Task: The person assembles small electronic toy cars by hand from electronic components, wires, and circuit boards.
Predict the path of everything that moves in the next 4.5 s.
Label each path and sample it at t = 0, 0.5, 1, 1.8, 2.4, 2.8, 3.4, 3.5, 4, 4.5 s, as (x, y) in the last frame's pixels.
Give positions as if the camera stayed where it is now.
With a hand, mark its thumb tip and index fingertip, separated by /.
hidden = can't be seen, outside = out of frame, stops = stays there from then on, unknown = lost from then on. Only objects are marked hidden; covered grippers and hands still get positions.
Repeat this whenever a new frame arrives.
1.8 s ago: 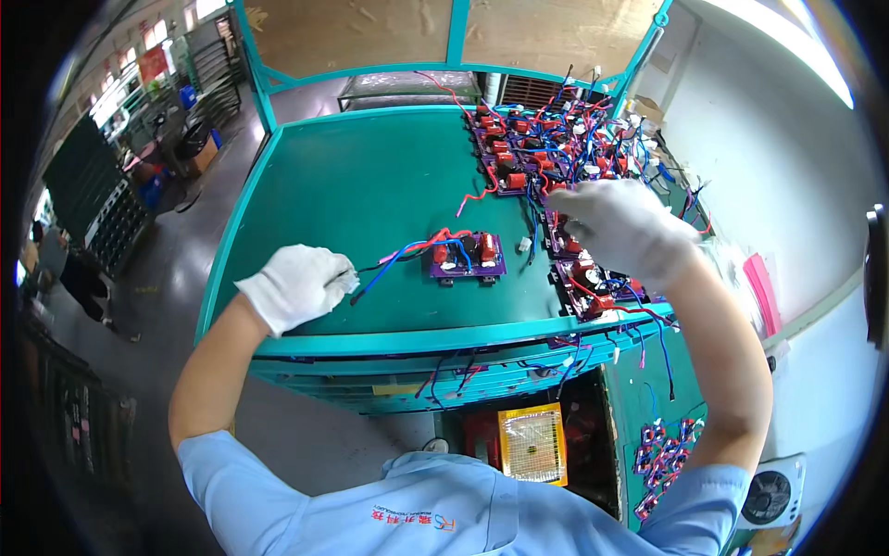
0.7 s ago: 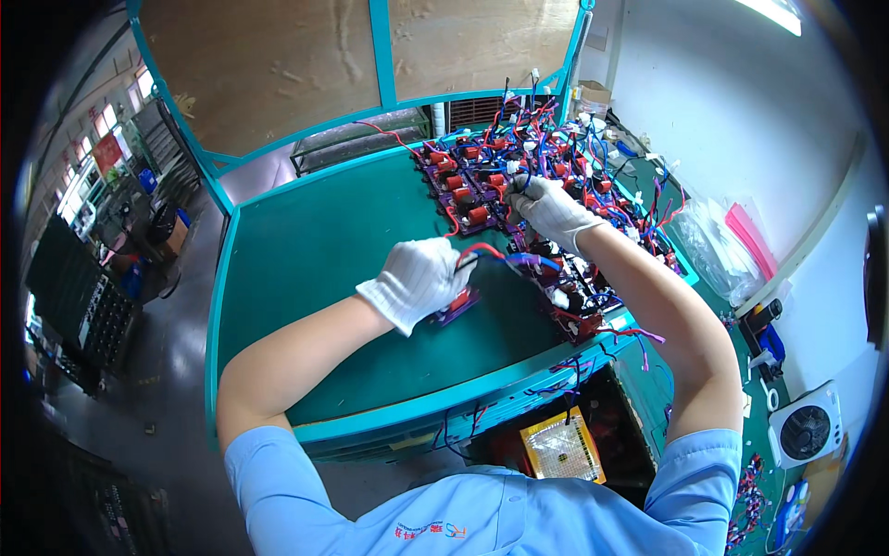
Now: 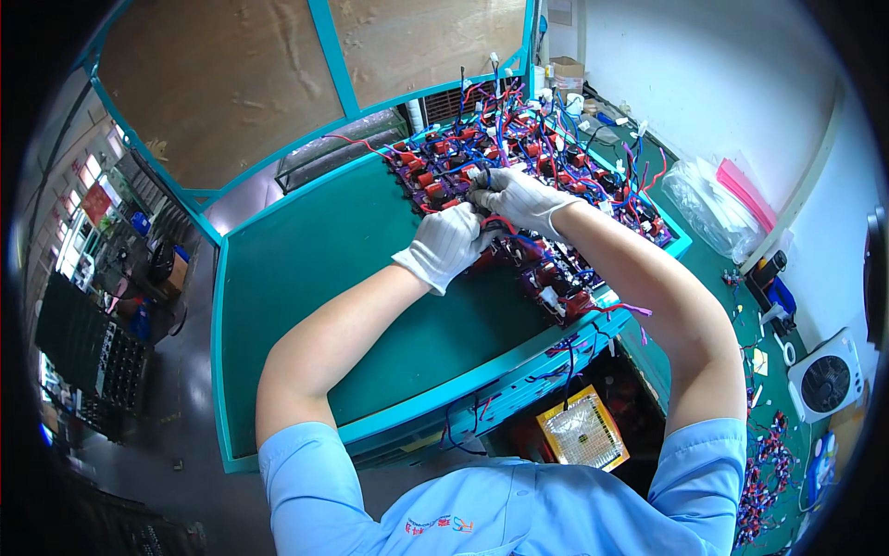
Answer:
purple circuit board with wires: hidden hidden (734, 465) (717, 462) (705, 518) (675, 492) (470, 308) (472, 310) (491, 317) (508, 308)
left hand: (490, 231)/(479, 220) (451, 244)/(457, 218) (381, 154)/(400, 128) (723, 421)/(751, 377) (736, 336)/(755, 311) (452, 321)/(432, 316) (417, 331)/(409, 312) (423, 336)/(416, 309) (483, 337)/(473, 296) (460, 283)/(447, 270)
right hand: (476, 202)/(471, 201) (653, 166)/(641, 127) (729, 462)/(726, 468) (725, 456)/(724, 461) (715, 501)/(711, 506) (811, 428)/(810, 427) (471, 287)/(480, 285) (465, 289)/(471, 283) (490, 285)/(487, 279) (499, 271)/(495, 265)

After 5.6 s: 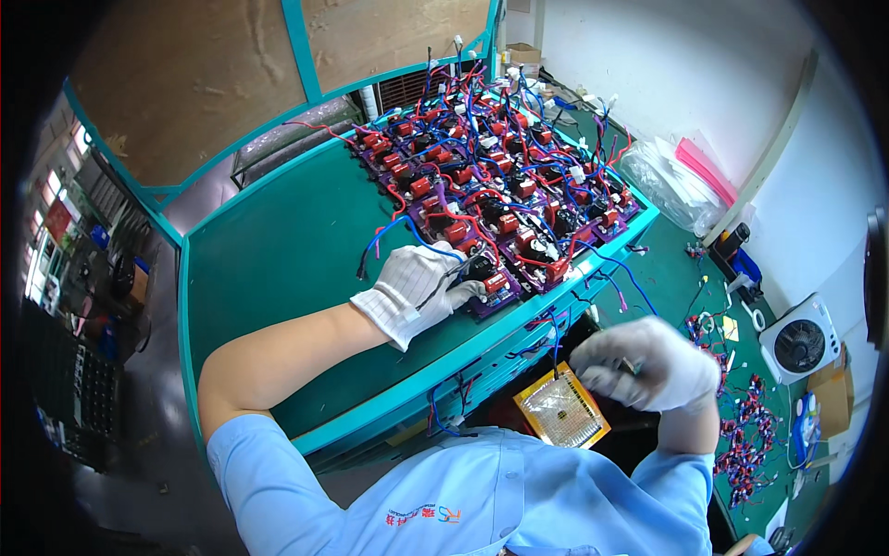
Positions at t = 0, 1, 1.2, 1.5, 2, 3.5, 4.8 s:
bunch of wired circuit boards: (742, 460) (742, 460) (742, 460) (742, 460) (745, 461) (804, 423) (199, 349)
left hand: (477, 293)/(460, 271) (490, 464)/(485, 440) (604, 443)/(591, 427) (688, 459)/(696, 429) (727, 445)/(732, 422) (797, 418)/(801, 408) (169, 322)/(159, 312)
right hand: (587, 383)/(578, 365) (605, 440)/(604, 443) (637, 470)/(632, 473) (698, 520)/(702, 533) (745, 475)/(765, 479) (807, 416)/(812, 411) (152, 277)/(168, 255)

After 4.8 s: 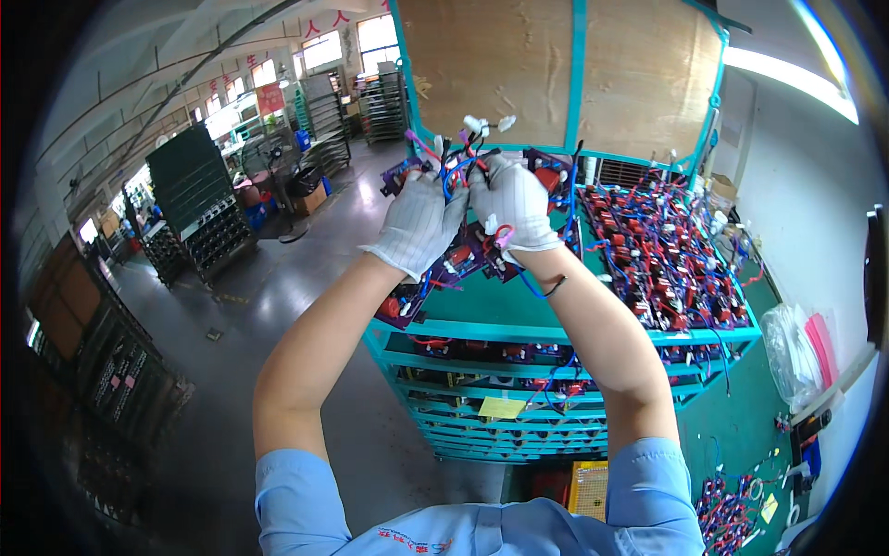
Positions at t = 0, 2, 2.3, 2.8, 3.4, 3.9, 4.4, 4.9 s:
bunch of wired circuit boards: (472, 222) (473, 267) (473, 267) hidden hidden hidden hidden hidden
purple circuit board with wires: hidden (540, 218) (540, 218) (555, 218) (537, 208) (542, 217) (541, 212) (567, 203)
left hand: (467, 197)/(451, 191) (472, 229)/(495, 226) (506, 222)/(516, 197) (539, 218)/(537, 205) (541, 214)/(534, 197) (547, 219)/(556, 208) (550, 215)/(552, 192) (568, 202)/(574, 198)
right hand: (477, 169)/(486, 169) (571, 255)/(588, 246) (574, 269)/(567, 250) (562, 277)/(593, 248) (569, 273)/(589, 268) (556, 271)/(584, 245) (569, 268)/(569, 253) (566, 268)/(563, 241)

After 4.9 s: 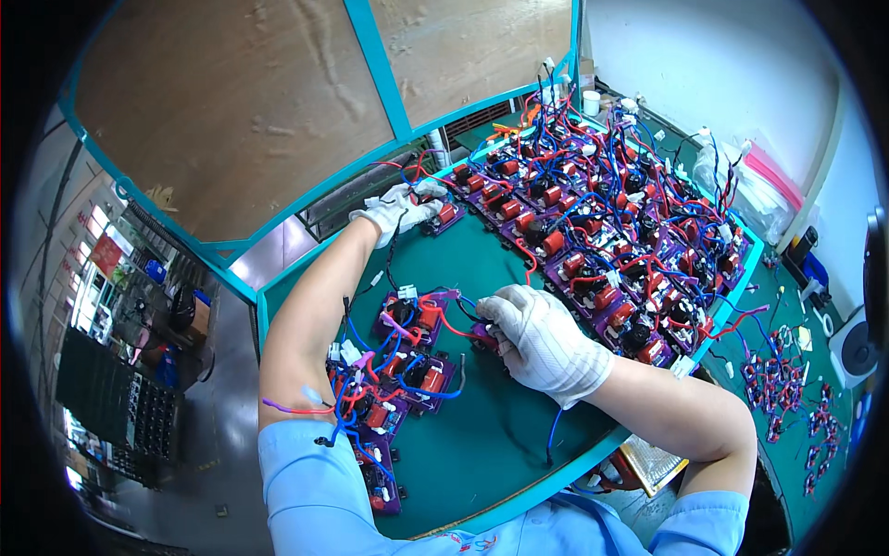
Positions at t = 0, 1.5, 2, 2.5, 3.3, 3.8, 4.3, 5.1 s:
purple circuit board with wires: (490, 334) (440, 279) (451, 258) (463, 238) stops
purple circuit board with wires: (411, 318) (411, 318) (411, 318) (411, 318) (458, 312) (509, 285) (504, 281) (505, 279)
purple circuit board with wires: (424, 378) (424, 378) (424, 378) (424, 378) (436, 375) (469, 388) (500, 358) (547, 331)
left hand: (438, 208)/(441, 194) (435, 277)/(441, 252) (449, 263)/(453, 218) (450, 236)/(450, 188) (435, 324)/(457, 283) (489, 282)/(507, 255) (483, 288)/(500, 245) (462, 239)/(461, 229)
right hand: (506, 340)/(480, 309) (474, 289)/(509, 279) (491, 273)/(498, 276) (483, 256)/(500, 265) (450, 400)/(473, 381) (503, 412)/(521, 394) (535, 388)/(554, 377) (564, 355)/(587, 356)

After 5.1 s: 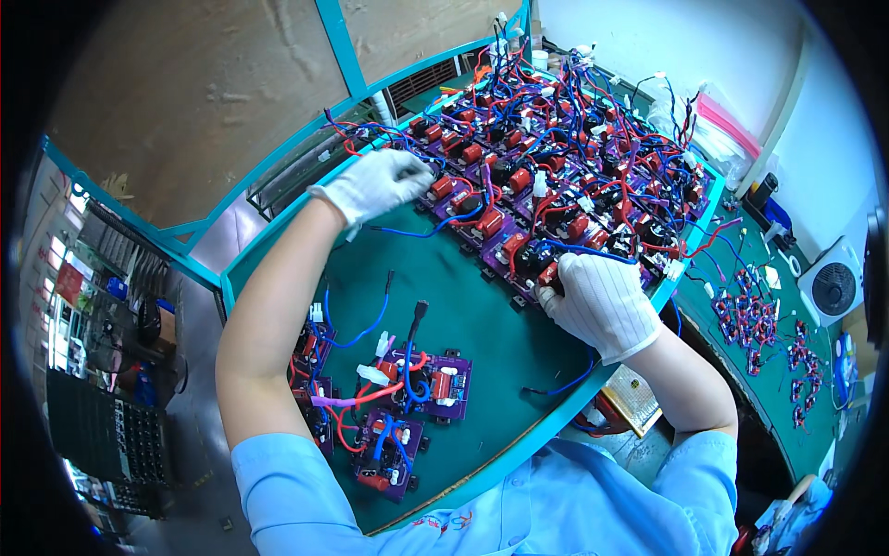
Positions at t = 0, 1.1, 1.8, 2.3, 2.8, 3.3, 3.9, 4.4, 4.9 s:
purple circuit board with wires: (433, 385) (459, 399) (593, 330) (598, 325) (582, 323) (587, 329) stops
purple circuit board with wires: (311, 347) (311, 347) (311, 347) (311, 347) (311, 347) (311, 347) (311, 347) (350, 293) (325, 259)
left hand: (429, 183)/(426, 175) (427, 406)/(471, 359) (550, 332)/(588, 289) (542, 329)/(576, 289) (302, 391)/(326, 351) (322, 427)/(283, 361) (297, 301)/(300, 268) (369, 319)/(356, 249) (322, 221)/(315, 232)
right hand: (547, 287)/(570, 286) (642, 238)/(630, 247) (640, 251)/(617, 264) (589, 368)/(630, 337) (587, 338)/(616, 330) (624, 341)/(633, 326) (579, 370)/(597, 362) (580, 375)/(595, 363) (581, 389)/(595, 375)

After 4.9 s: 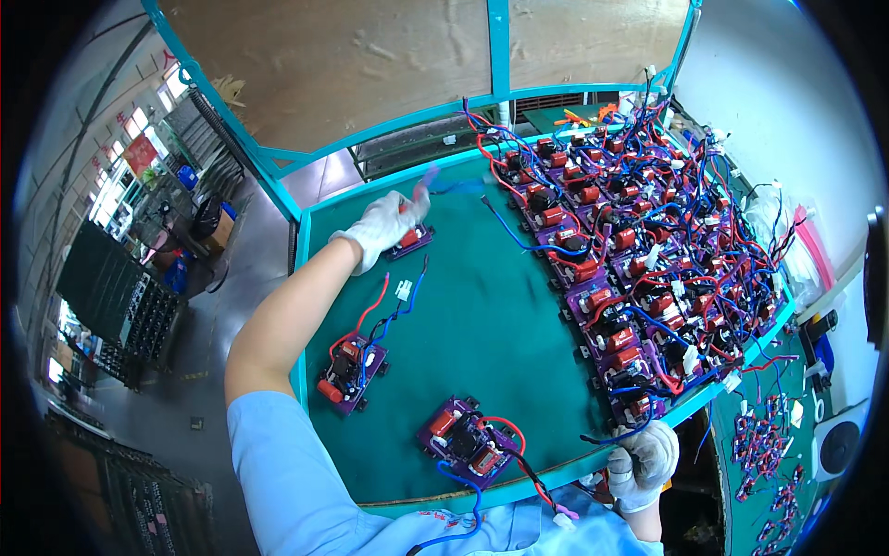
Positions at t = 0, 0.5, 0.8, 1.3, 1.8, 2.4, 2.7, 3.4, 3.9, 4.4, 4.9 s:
purple circuit board with wires: (407, 238) (407, 229) (422, 198) (480, 174) (470, 171) stops
purple circuit board with wires: (351, 373) (351, 373) (351, 373) (351, 373) (351, 373) (396, 274) (469, 231) (489, 212) stops
purple circuit board with wires: (467, 443) (467, 443) (467, 443) (467, 443) (467, 443) (467, 443) (467, 443) (467, 443) (474, 420) (483, 249) (473, 285)
left hand: (415, 200)/(403, 207) (415, 211)/(400, 207) (417, 181)/(410, 181) (479, 166)/(469, 146) (348, 290)/(355, 266) (415, 264)/(387, 272) (481, 213)/(451, 219) (464, 231)/(464, 199) (451, 441)/(483, 379) (512, 233)/(482, 242) (481, 265)/(468, 270)
right hand: (600, 452)/(617, 443) (600, 455)/(620, 449) (601, 457)/(616, 451) (599, 454)/(621, 454) (614, 455)/(628, 443) (616, 435)/(627, 436) (611, 436)/(623, 441) (605, 443)/(620, 448) (614, 446)/(624, 437) (606, 441)/(619, 442) (599, 445)/(613, 446)

